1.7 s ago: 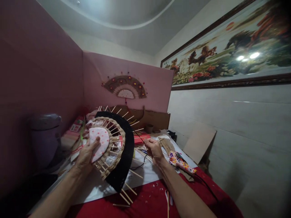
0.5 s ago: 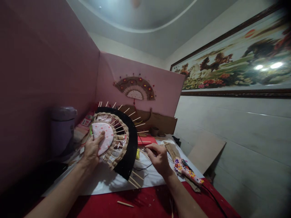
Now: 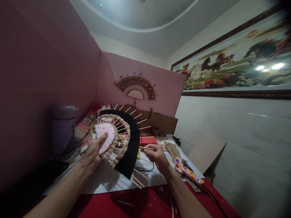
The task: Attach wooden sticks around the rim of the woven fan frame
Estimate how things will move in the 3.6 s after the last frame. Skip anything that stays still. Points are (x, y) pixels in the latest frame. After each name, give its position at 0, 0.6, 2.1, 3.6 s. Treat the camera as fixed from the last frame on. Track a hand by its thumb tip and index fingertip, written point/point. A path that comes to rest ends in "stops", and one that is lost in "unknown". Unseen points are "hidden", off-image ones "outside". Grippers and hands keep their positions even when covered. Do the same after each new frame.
woven fan frame with black rim and sticks: (115, 138) (114, 136) (109, 132) (108, 129)
strand of black yarn: (144, 149) (141, 149) (138, 153) (144, 149)
right hand: (144, 150)/(143, 152) (142, 150)/(141, 155) (142, 158)/(135, 156) (147, 150)/(149, 156)

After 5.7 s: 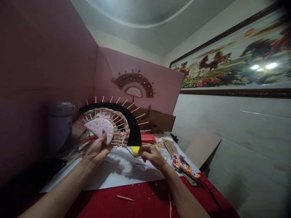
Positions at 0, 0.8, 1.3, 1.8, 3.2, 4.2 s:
woven fan frame with black rim and sticks: (111, 125) hidden hidden (110, 125) (122, 132) (119, 135)
strand of black yarn: (141, 151) (143, 145) (147, 147) (145, 144) hidden hidden
right hand: (143, 156)/(139, 158) (144, 148)/(143, 152) (152, 141)/(152, 144) (149, 142)/(148, 145) (141, 149)/(141, 152) (140, 150)/(138, 150)

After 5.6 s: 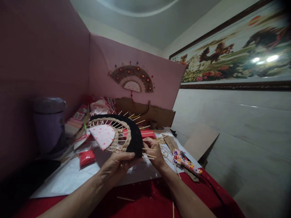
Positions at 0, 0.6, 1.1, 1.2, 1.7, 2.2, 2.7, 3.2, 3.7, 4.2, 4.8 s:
strand of black yarn: (148, 148) (153, 146) (155, 145) (154, 146) (149, 154) stops
right hand: (141, 141)/(138, 144) (159, 131)/(156, 137) (166, 130)/(161, 136) (161, 131)/(158, 138) (162, 135)/(152, 149) (150, 152)/(157, 161) (151, 147)/(159, 158) (152, 149)/(158, 158) (160, 155)/(157, 161) (162, 148)/(155, 160) (160, 147)/(155, 159)

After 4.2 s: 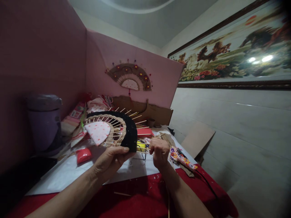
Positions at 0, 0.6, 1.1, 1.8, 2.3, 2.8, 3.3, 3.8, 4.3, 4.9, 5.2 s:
left hand: (129, 150)/(131, 136) (129, 150)/(131, 136) (129, 150)/(131, 136) (129, 150)/(130, 135) (129, 150)/(130, 136) (130, 150)/(131, 136) (129, 151)/(131, 138) (129, 150)/(132, 139) (130, 144)/(129, 137) stops
right hand: (158, 145)/(152, 156) (156, 143)/(152, 156) (158, 144)/(152, 155) (157, 144)/(151, 156) (157, 144)/(151, 156) (156, 145)/(151, 157) (144, 147)/(151, 159) (144, 144)/(148, 158) (142, 144)/(147, 157) (157, 141)/(148, 155) (148, 144)/(149, 157)

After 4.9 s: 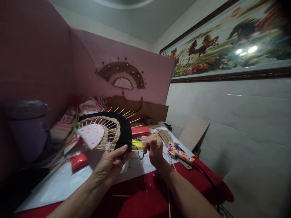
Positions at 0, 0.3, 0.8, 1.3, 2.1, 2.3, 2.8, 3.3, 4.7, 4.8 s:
floral hot glue gun: (177, 152) (177, 152) (177, 152) (177, 152) (177, 152) (177, 152) (177, 152) (177, 152) (179, 143) (179, 143)
right hand: (153, 139)/(145, 154) (144, 143)/(146, 156) (140, 143)/(145, 155) (141, 142)/(144, 155) (143, 137)/(145, 152) (142, 136)/(144, 150) (143, 138)/(145, 152) (162, 131)/(150, 146) (180, 150)/(179, 147) (181, 149)/(180, 146)

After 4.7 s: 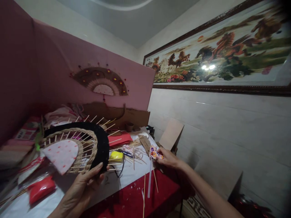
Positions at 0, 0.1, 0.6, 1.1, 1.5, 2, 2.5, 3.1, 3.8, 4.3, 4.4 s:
floral hot glue gun: (156, 153) (156, 152) (165, 140) (145, 146) (123, 152) (123, 152) (130, 152) (126, 146) (120, 147) stops
strand of black yarn: (122, 167) (122, 167) (122, 169) (121, 169) (118, 174) (118, 174) (119, 172) (118, 176) (117, 180) stops
left hand: (103, 167)/(102, 159) (103, 167)/(102, 159) (104, 167)/(103, 162) (105, 167)/(104, 163) (104, 165)/(104, 162) (104, 165)/(106, 165) stops
right hand: (157, 158)/(156, 155) (158, 157)/(157, 154) (162, 147)/(164, 147) unknown

